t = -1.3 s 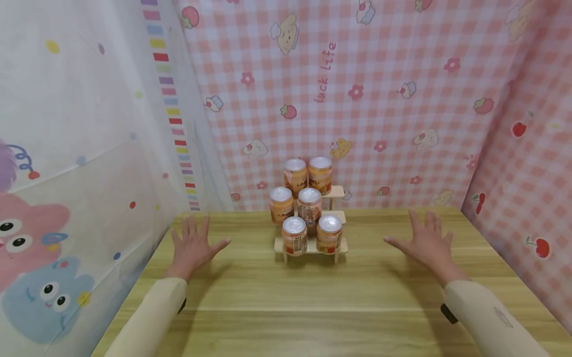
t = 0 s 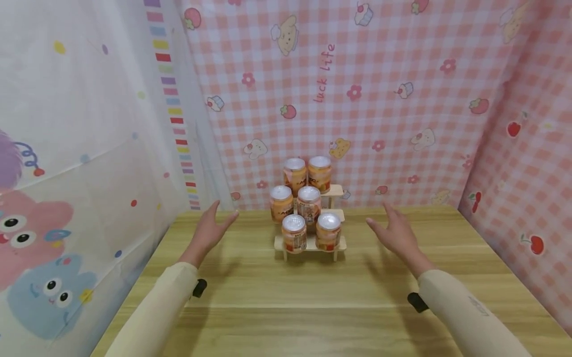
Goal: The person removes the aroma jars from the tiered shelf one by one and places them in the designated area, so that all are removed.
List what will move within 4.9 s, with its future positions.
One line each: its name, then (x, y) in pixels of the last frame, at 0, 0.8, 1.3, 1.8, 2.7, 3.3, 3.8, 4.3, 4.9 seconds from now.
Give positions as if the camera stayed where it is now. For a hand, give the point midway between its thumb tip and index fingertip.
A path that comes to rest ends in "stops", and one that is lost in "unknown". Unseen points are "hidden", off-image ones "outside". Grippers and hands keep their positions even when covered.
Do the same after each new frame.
orange aroma jar with silver lid: (295, 174) (295, 174) (295, 174) (295, 174) (295, 174) (295, 174) (295, 174) (295, 173) (268, 149)
left hand: (228, 204) (241, 196) (246, 188) (247, 184) (263, 164) (282, 162) (292, 166) (292, 164) (266, 140)
right hand: (371, 208) (364, 212) (356, 221) (348, 234) (341, 241) stops

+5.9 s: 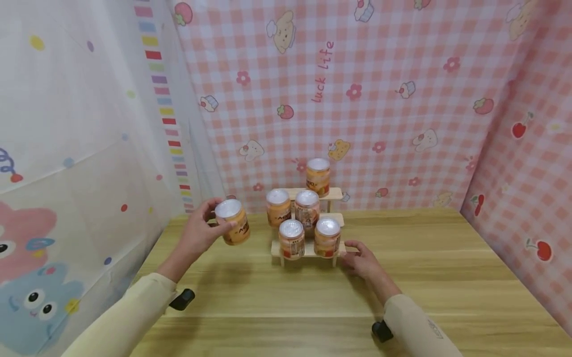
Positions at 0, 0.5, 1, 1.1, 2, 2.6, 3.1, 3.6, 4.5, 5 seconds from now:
orange aroma jar with silver lid: (232, 222) (248, 257) (262, 276) (264, 277) (279, 278) (280, 280) (283, 283) stops
left hand: (232, 210) (247, 245) (261, 264) (264, 265) (278, 266) (280, 267) (282, 268) (269, 242) (284, 183) (298, 159)

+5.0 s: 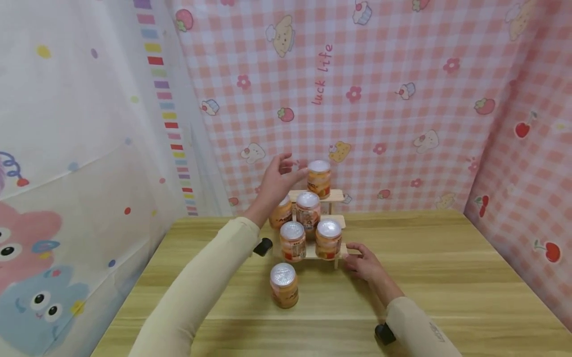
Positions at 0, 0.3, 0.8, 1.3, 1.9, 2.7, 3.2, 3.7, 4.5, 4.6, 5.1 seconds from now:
orange aroma jar with silver lid: (319, 178) (319, 178) (319, 179) (319, 179) (317, 165) (291, 151) (267, 173) (246, 216) (238, 263) (238, 267) (247, 279)
left hand: (298, 161) (304, 155) (316, 160) (319, 168) (317, 156) (293, 140) (268, 162) (247, 205) (240, 251) (241, 255) (248, 267)

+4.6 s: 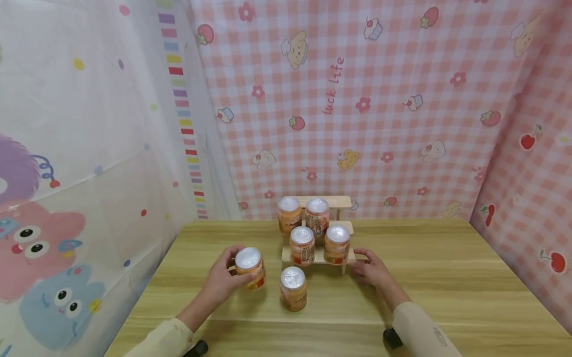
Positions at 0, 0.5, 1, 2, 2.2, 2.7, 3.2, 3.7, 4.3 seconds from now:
orange aroma jar with silver lid: (250, 269) (258, 280) (264, 286) stops
left hand: (252, 257) (259, 269) (265, 274) (261, 261) (259, 255) (255, 232) (255, 216) (263, 205) (280, 203)

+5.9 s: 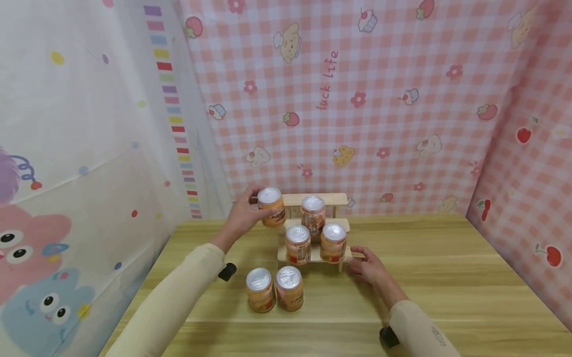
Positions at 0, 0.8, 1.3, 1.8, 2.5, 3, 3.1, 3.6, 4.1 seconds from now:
orange aroma jar with silver lid: (272, 207) (228, 229) (218, 252) (221, 268) (224, 289) (227, 292) stops
left hand: (271, 198) (229, 218) (220, 240) (223, 258) (225, 275) (228, 277) (227, 273) (224, 256) (232, 235)

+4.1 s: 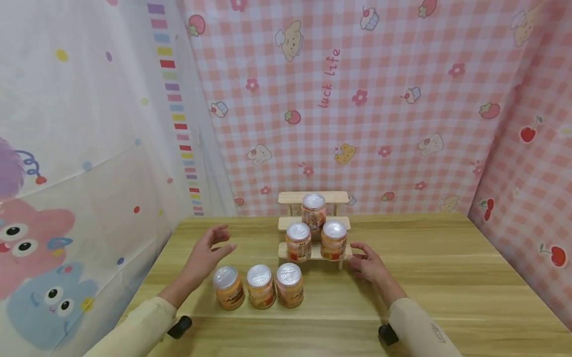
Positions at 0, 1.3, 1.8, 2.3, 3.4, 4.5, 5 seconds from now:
orange aroma jar with silver lid: (314, 212) (314, 212) (314, 212) (314, 212) (314, 212) (318, 200) (320, 217)
left hand: (234, 232) (265, 179) (274, 184) (282, 190) (284, 195) stops
right hand: (345, 248) (350, 248) (357, 216) (335, 196) (311, 201) (314, 192) (318, 207)

